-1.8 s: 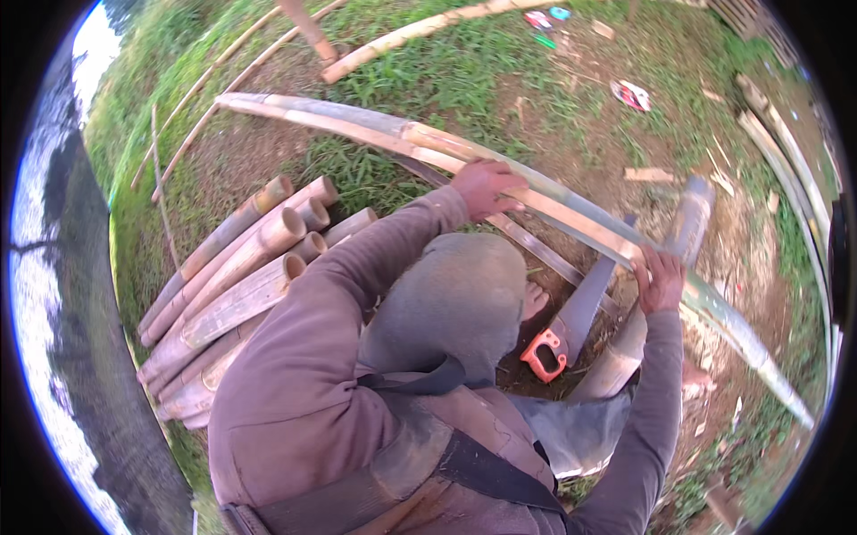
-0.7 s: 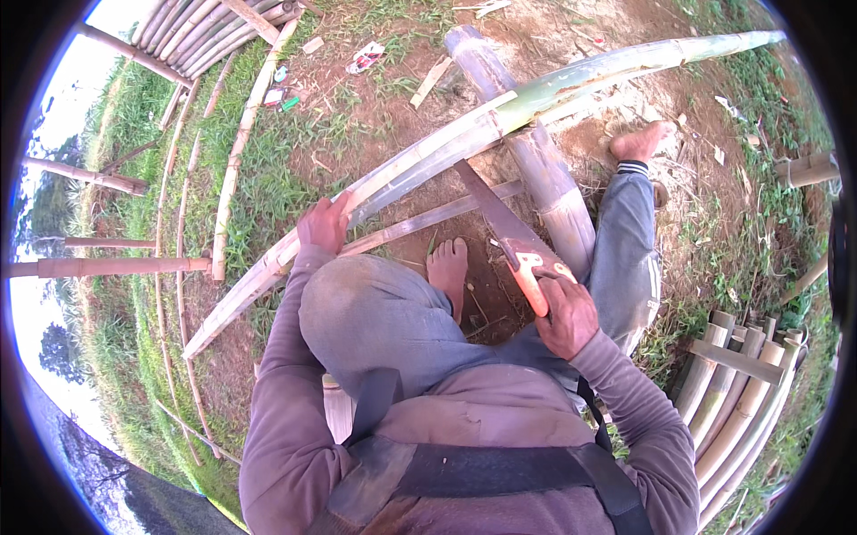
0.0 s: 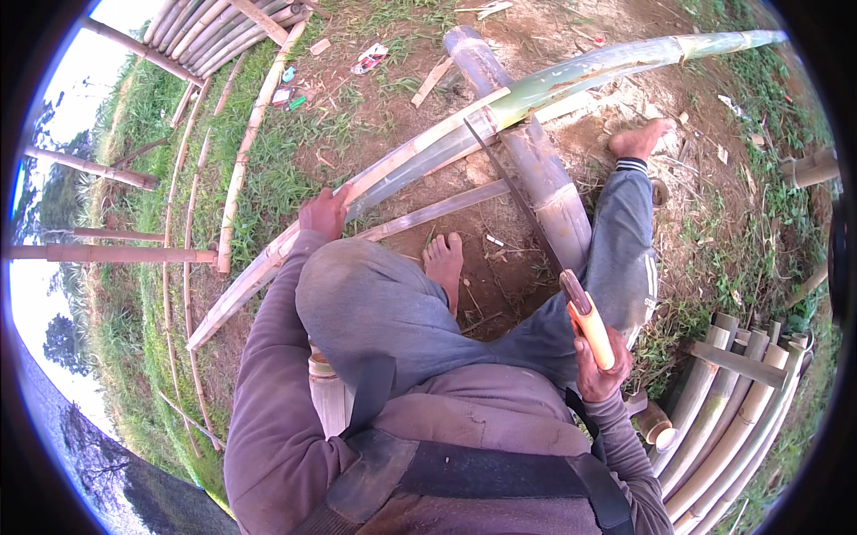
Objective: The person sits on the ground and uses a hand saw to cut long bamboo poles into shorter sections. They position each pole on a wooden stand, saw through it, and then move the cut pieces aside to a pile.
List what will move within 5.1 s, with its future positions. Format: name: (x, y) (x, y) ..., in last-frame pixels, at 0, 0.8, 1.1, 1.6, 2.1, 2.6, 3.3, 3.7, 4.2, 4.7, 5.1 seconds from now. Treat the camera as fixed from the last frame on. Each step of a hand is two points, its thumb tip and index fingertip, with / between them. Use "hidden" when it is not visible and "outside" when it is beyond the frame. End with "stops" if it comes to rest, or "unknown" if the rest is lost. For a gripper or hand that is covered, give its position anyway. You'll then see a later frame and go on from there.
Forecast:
hand saw with orange handle: (552, 257) (554, 253) (558, 258) (566, 263) (532, 190) (505, 168) (501, 165) (486, 144) (491, 147) (468, 119) (513, 199)
thin bamboo measuring strip: (364, 181) (363, 180) (364, 182) (358, 185) (391, 249) stops
left hand: (343, 211)/(348, 185) (343, 211)/(348, 183) (345, 212)/(349, 185) (343, 216)/(345, 190) (378, 221)/(373, 199) (456, 120)/(436, 112) (471, 121)/(445, 122) (471, 123)/(447, 121) (476, 127)/(449, 122) (345, 233)/(333, 184) (350, 233)/(334, 197)
right hand: (574, 340)/(594, 330) (578, 324)/(593, 318) (582, 326)/(594, 326) (595, 335)/(606, 335) (564, 270)/(578, 257) (535, 233)/(552, 204) (534, 232)/(550, 204) (519, 205)/(531, 176) (528, 207)/(541, 185) (507, 160)/(518, 140) (551, 281)/(570, 249)

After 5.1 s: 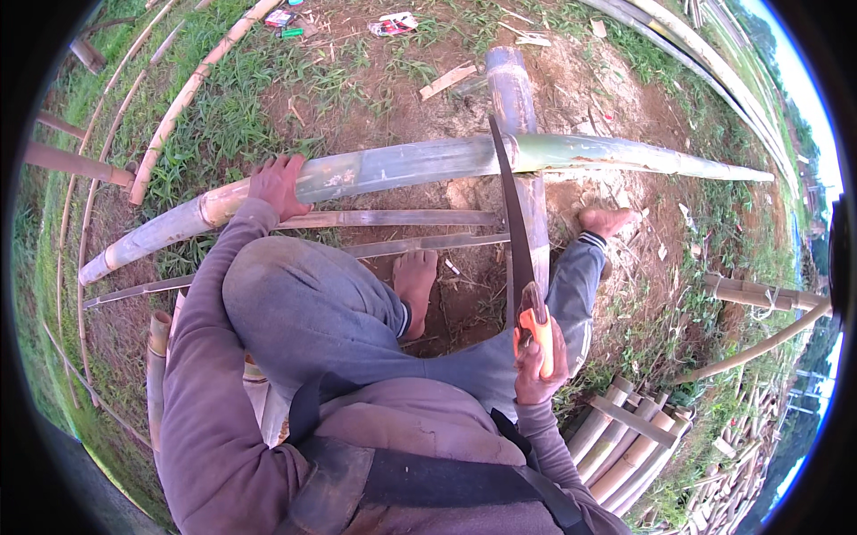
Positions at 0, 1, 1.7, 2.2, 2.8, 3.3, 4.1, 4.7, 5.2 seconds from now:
hand saw with orange handle: (521, 254) (520, 253) (523, 251) (524, 250) (521, 224) (523, 243) (535, 247) (536, 266) (522, 234)
right hand: (533, 341)/(549, 313) (531, 335)/(551, 309) (538, 321)/(553, 297) (538, 320)/(549, 297) (538, 293)/(547, 274) (542, 322)/(553, 297) (564, 326)/(566, 314) (559, 356)/(563, 342) (536, 308)/(540, 304)

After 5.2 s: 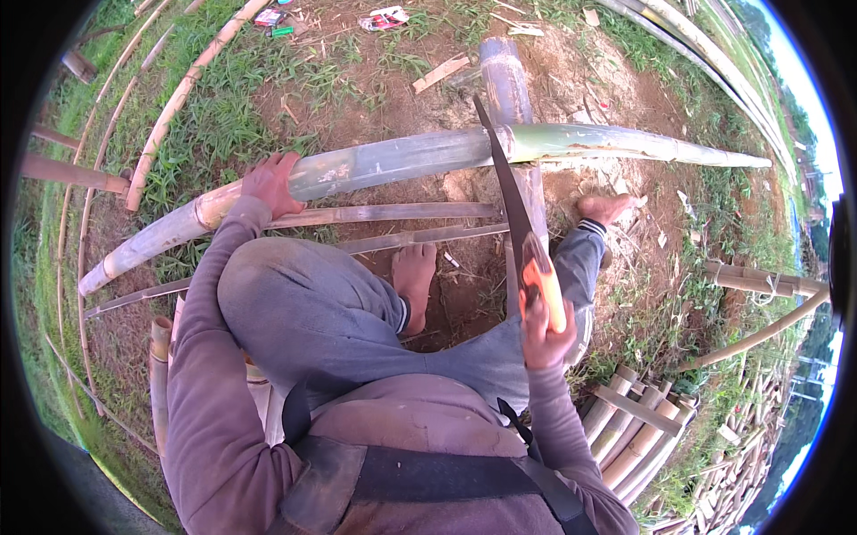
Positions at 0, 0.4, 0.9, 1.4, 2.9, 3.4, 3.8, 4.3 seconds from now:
hand saw with orange handle: (521, 227) (506, 137) (511, 149) (509, 148) (528, 265) (523, 265) (507, 175) (502, 146)
long green bamboo pole: (509, 143) (527, 144) (529, 147) (526, 146) (510, 146) (507, 143) (516, 143) (525, 142)
right hand: (537, 301)/(541, 297) (526, 179)/(527, 184) (530, 200)/(535, 199) (526, 195)/(530, 195) (544, 331)/(546, 323) (540, 330)/(542, 325) (526, 228)/(530, 226) (515, 193)/(523, 193)

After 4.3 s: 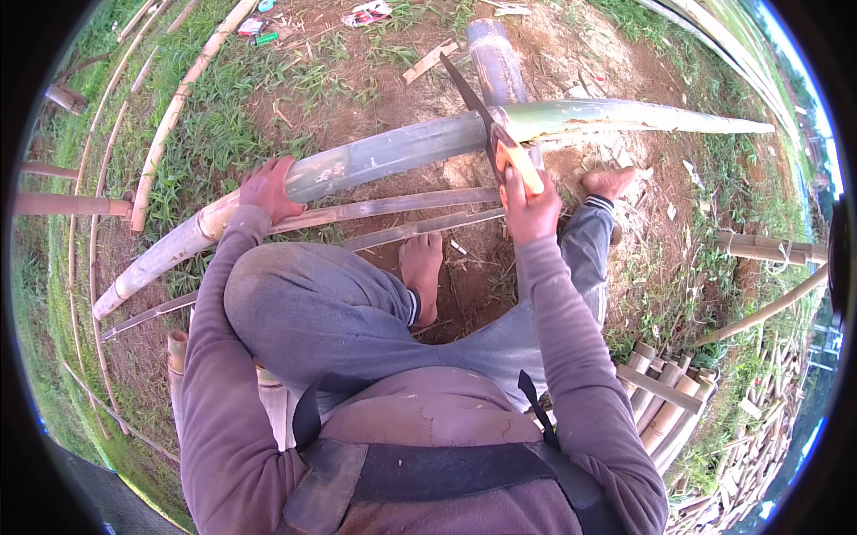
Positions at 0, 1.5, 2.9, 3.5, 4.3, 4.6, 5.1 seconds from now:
hand saw with orange handle: (491, 128) (490, 138) (487, 134) (488, 143) (493, 142) (507, 226) (480, 160)
left hand: (298, 208)/(292, 160) (303, 211)/(296, 164) (298, 208)/(290, 160) (296, 211)/(288, 164) (383, 182)/(383, 132) stops
right hand: (510, 174)/(518, 173) (508, 183)/(514, 183) (508, 177)/(519, 183) (505, 191)/(510, 187) (512, 190)/(520, 195) (530, 272)/(538, 270) (500, 211)/(510, 209)

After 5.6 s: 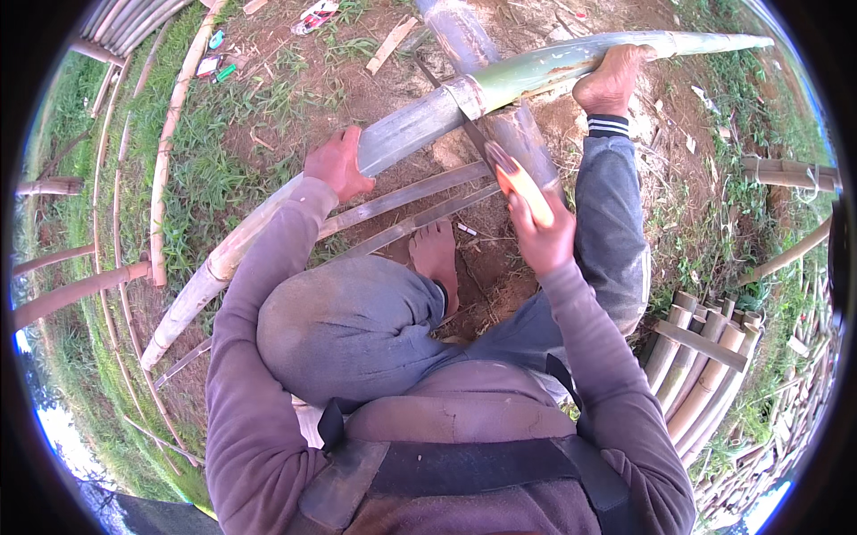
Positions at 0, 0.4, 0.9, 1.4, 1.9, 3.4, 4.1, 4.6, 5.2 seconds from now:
hand saw with orange handle: (486, 147) (516, 211) (481, 152) (471, 187) stops
long green bamboo pole: (487, 88) (484, 89) (487, 89) (579, 51) (579, 51) (579, 51) (579, 51) (610, 47) (629, 35)
grey-green bamboo section: hidden hidden hidden (268, 215) (210, 275) (317, 465) (358, 465) hidden hidden
thin bamboo measuring strip: (364, 249) (364, 249) (364, 249) (364, 249) (364, 249) (224, 388) (387, 228) stops
left hand: (368, 184)/(356, 136) (365, 184)/(351, 136) (367, 184)/(353, 135) (340, 203)/(325, 142) (151, 379)/(154, 360) (294, 499)/(309, 512) (217, 401)/(198, 404) (453, 136)/(441, 78) (502, 78)/(500, 36)
right hand: (514, 206)/(525, 204) (533, 262)/(544, 261) (505, 205)/(516, 205) (480, 192)/(500, 154) (537, 62)/(473, 36) (269, 445)/(244, 429) (515, 233)/(520, 224) (500, 247)/(507, 239) (484, 229)/(494, 223)

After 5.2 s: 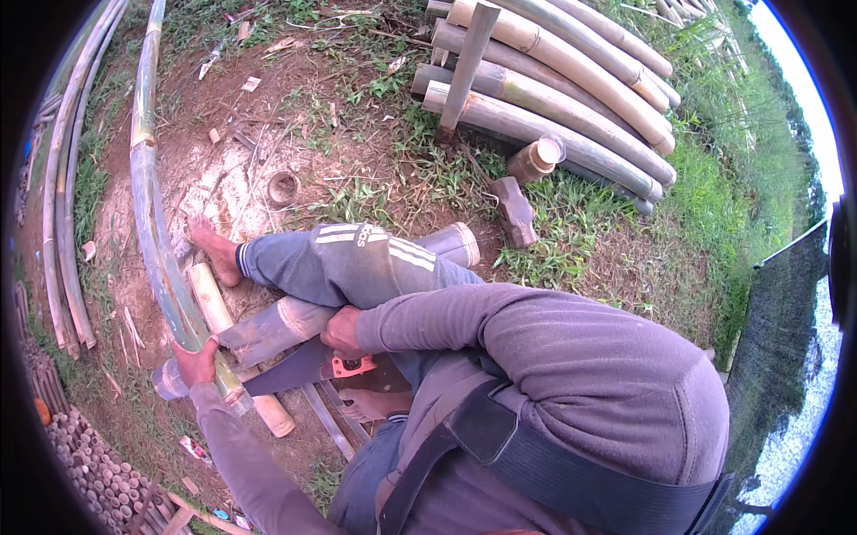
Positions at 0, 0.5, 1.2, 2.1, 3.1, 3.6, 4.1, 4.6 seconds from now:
hand saw with orange handle: (305, 366) (305, 366) (305, 366) (305, 366) (305, 366) (297, 372) (308, 356) (315, 390)
long green bamboo pole: (147, 201) (155, 281) (250, 402) (257, 387) (266, 402) stops
thin bamboo measuring strip: (345, 415) (345, 415) (345, 415) (345, 415) (428, 522) (408, 488) (439, 517) (425, 529)
left hand: (212, 339)/(181, 335) (299, 488)/(262, 492) outside (390, 528)/(350, 534) (357, 381)/(348, 384) (356, 374)/(347, 377) (408, 466)/(393, 465) (386, 486)/(358, 499)
right hand: (341, 354)/(337, 338) (335, 352)/(328, 338) (353, 340)/(346, 329) (359, 341)/(353, 329) (366, 338)/(353, 328) (349, 378)/(328, 378) (356, 387)/(339, 395) (355, 410)/(349, 414)

